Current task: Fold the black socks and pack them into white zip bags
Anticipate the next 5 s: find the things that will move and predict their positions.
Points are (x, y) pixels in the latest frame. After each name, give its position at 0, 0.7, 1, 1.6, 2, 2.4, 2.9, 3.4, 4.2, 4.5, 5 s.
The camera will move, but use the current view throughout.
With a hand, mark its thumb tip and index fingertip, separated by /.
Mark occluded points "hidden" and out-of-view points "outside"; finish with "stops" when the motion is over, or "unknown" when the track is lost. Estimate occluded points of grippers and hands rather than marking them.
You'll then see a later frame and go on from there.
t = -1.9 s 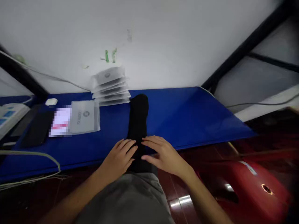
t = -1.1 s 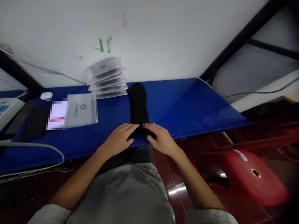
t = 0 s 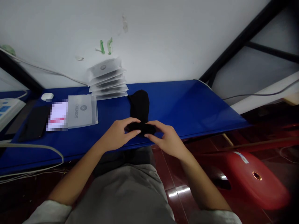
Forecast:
black socks: (140, 115) (141, 110) (141, 109) (141, 107) (140, 108) (140, 108) (140, 108) (135, 123) (131, 113) (129, 114) (126, 115)
left hand: (140, 130)/(142, 123) (140, 121)/(142, 112) (138, 121)/(140, 114) (139, 111)/(139, 107) (142, 126)/(144, 120) (133, 124)/(139, 117) (135, 124)/(139, 122) (136, 143)/(136, 134) (127, 106)/(125, 108) (125, 108)/(122, 106) (120, 115)/(122, 114)
right hand: (146, 134)/(144, 126) (150, 117)/(148, 110) (145, 125)/(142, 118) (145, 112)/(145, 109) (148, 114)/(143, 113) (140, 130)/(141, 116) (144, 127)/(141, 121) (146, 139)/(143, 136) (132, 106)/(133, 106) (130, 107)/(132, 102) (130, 117)/(129, 114)

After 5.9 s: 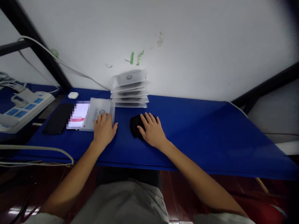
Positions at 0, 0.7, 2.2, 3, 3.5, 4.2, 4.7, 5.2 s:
black socks: (139, 126) (140, 126) (146, 124) (137, 137) (137, 138) (136, 144) (133, 151) (130, 158)
frosted white zip bag with logo: (100, 114) (102, 118) (110, 122) (110, 122) (113, 125) (114, 126) stops
left hand: (116, 122)/(113, 116) (99, 132)/(101, 133) (106, 127)/(108, 128) (103, 127)/(105, 126) (115, 133)/(116, 134) (118, 136)/(119, 136) stops
right hand: (139, 126)/(141, 115) (148, 127)/(134, 120) (118, 140)/(118, 138) (139, 142)/(134, 131) (137, 144)/(134, 132) (136, 151)/(132, 138) (132, 162)/(127, 146) (142, 168)/(123, 154)

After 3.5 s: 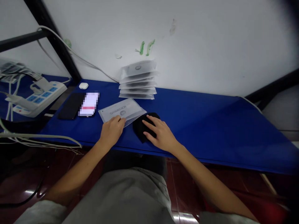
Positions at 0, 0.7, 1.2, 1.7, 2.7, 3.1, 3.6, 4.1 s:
black socks: (145, 126) (144, 132) (141, 137) (138, 144) (134, 134) (135, 134) (132, 127) (126, 133)
frosted white zip bag with logo: (122, 113) (123, 114) (123, 115) (123, 115) (126, 114) (121, 113) (114, 112) (118, 111)
left hand: (124, 121)/(124, 122) (127, 125)/(127, 125) (127, 125)/(127, 125) (127, 125)/(127, 125) (121, 125)/(127, 121) (127, 120)/(127, 121) (118, 125)/(122, 120) (113, 120)/(116, 120)
right hand: (145, 132)/(141, 121) (144, 138)/(140, 127) (140, 148)/(135, 133) (148, 155)/(131, 140) (139, 139)/(130, 138) (137, 136)/(128, 134) (135, 124)/(127, 119) (130, 135)/(120, 134)

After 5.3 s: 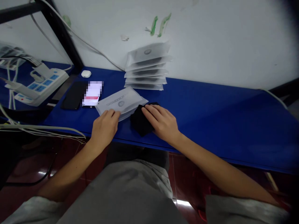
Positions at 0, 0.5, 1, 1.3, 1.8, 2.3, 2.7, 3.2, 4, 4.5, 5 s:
black socks: (144, 119) (163, 120) (166, 120) (166, 120) (166, 120) (166, 120) (160, 121) (158, 122) (152, 139) (152, 145) (141, 131)
frosted white zip bag with logo: (122, 104) (125, 103) (126, 107) (127, 107) (127, 107) (126, 108) (125, 109) (125, 109) (125, 109) (126, 109) (132, 108)
left hand: (116, 117)/(119, 116) (122, 112)/(124, 113) (116, 111)/(119, 111) (112, 120)/(113, 118) (115, 116)/(120, 113) (120, 113)/(124, 111) (123, 118)/(125, 116) (122, 117)/(123, 115) (122, 115)/(123, 113) (124, 117)/(125, 115) (131, 117)/(130, 120)
right hand: (150, 117)/(140, 109) (148, 132)/(142, 119) (122, 127)/(121, 118) (125, 121)/(123, 109) (125, 124)/(127, 112) (139, 128)/(138, 121) (165, 121)/(165, 110) (166, 124)/(160, 113) (161, 150)/(148, 132) (158, 145)/(146, 140) (140, 140)/(133, 138)

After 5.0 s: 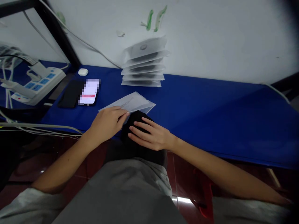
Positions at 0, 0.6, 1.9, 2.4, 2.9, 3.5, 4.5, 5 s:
black socks: (137, 128) (137, 122) (139, 114) hidden hidden hidden (139, 103) (151, 93)
frosted white zip bag with logo: (128, 105) (120, 105) (120, 104) (126, 105) (127, 104) (127, 103) (140, 105) (151, 92)
left hand: (127, 113)/(127, 117) (122, 116)/(126, 115) (126, 114)/(129, 109) (125, 121)/(130, 116) (116, 124)/(123, 120) (112, 117)/(117, 114) (118, 109)/(120, 104) (123, 95)/(127, 94)
right hand: (137, 137)/(129, 135) (142, 120)/(132, 116) (129, 114)/(124, 110) (129, 110)/(120, 106) unknown

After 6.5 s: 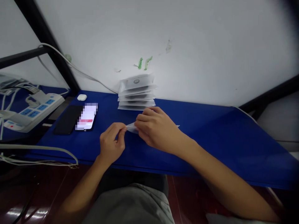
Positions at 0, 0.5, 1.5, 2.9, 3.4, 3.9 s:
frosted white zip bag with logo: (150, 128) (149, 128) (137, 130) (139, 133) (141, 132) (141, 133)
left hand: (124, 128)/(128, 130) (125, 127)/(130, 129) (121, 136)/(119, 124) (122, 136)/(117, 135) (120, 133)/(120, 135) (122, 133)/(122, 136)
right hand: (139, 128)/(140, 132) (145, 127)/(144, 129) (158, 138)/(156, 130) (158, 140)/(158, 143) (160, 141)/(161, 146) (163, 141)/(161, 145)

